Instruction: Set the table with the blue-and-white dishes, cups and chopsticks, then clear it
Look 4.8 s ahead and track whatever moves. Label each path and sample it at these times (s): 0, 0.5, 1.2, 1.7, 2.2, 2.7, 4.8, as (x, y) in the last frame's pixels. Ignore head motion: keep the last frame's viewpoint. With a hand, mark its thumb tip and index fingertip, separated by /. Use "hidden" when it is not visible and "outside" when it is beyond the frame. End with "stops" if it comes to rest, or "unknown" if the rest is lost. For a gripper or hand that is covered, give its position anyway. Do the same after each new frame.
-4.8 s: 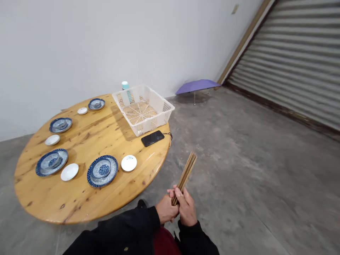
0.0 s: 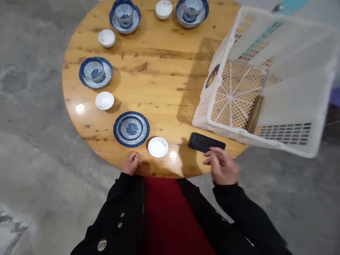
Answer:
left hand: (140, 155)/(140, 158) (138, 153)/(138, 155) (139, 151)/(138, 153) (137, 157)/(135, 160) (119, 168)/(121, 169) (131, 193)/(131, 191) outside/(15, 125)
right hand: (211, 153)/(208, 150) (180, 162)/(177, 160) (175, 163)/(171, 161) (169, 174)/(166, 173) (162, 177)/(159, 174) (164, 188)/(161, 187) (56, 105)/(57, 108)

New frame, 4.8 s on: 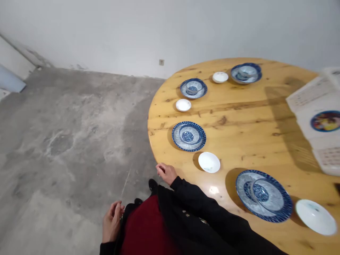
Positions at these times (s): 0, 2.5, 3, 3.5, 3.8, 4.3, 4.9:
blue-and-white patterned bowl: (245, 72) (245, 72) (245, 72) (250, 67) (233, 67) (193, 86) (196, 86)
left hand: (121, 199)/(122, 200) (193, 56)/(190, 60) (245, 51)/(238, 57) (248, 56)/(247, 60) (233, 53)/(228, 58) (200, 71)/(202, 75) (202, 73)/(204, 77)
right hand: (158, 168)/(156, 170) (157, 129)/(154, 129) unknown

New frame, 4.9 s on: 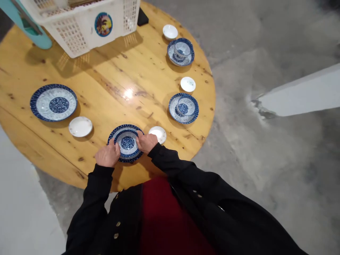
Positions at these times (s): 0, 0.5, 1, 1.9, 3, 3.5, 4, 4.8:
blue-and-white patterned bowl: (127, 142) (128, 143) (153, 160) (228, 154) (186, 106) (183, 106) (183, 107) (221, 107)
left hand: (117, 144)/(113, 141) (120, 145)/(122, 143) (145, 160)/(147, 156) (227, 154)/(221, 155) (185, 110)/(174, 108) unknown
right hand: (136, 138)/(137, 133) (138, 144)/(137, 142) (162, 161)/(160, 158) (238, 154)/(228, 153) (195, 101)/(189, 95) (192, 99)/(186, 95) (190, 103)/(184, 102) (229, 104)/(221, 103)

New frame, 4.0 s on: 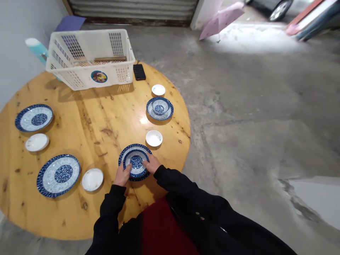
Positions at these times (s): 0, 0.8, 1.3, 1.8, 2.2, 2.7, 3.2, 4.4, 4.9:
blue-and-white patterned bowl: (137, 162) (174, 182) (231, 172) (221, 141) (196, 112) (169, 100) (162, 105) (162, 102) (182, 98)
blue-and-white patterned bowl: (160, 107) (160, 107) (160, 107) (160, 107) (160, 107) (160, 107) hidden hidden (170, 94)
left hand: (131, 162)/(131, 160) (167, 180)/(166, 174) (225, 171)/(219, 163) (215, 140)/(208, 136) (189, 114)/(186, 116) (164, 105)/(163, 109) (160, 109)/(155, 112) (163, 102)/(154, 106) (180, 101)/(166, 97)
right hand: (144, 161)/(141, 157) (182, 182)/(177, 176) (242, 173)/(231, 168) (226, 139)/(219, 138) (200, 109)/(195, 111) (173, 96)/(169, 99) unknown

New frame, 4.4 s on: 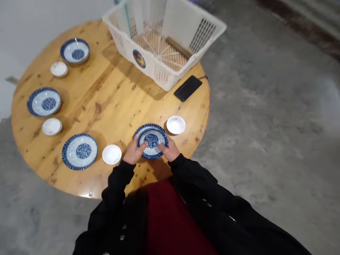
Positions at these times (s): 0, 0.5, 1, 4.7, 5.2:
blue-and-white patterned bowl: (152, 141) (152, 165) (173, 178) (127, 48) (133, 51)
blue-and-white patterned bowl: hidden (151, 158) (177, 167) hidden hidden
blue-and-white patterned bowl: hidden (150, 153) (177, 163) hidden hidden
blue-and-white patterned bowl: hidden (150, 149) (177, 159) hidden hidden
left hand: (147, 144)/(144, 134) (142, 168)/(141, 146) (166, 177)/(166, 157) unknown
right hand: (158, 147)/(156, 136) (156, 167)/(158, 148) (179, 181)/(182, 163) (133, 44)/(135, 44) outside

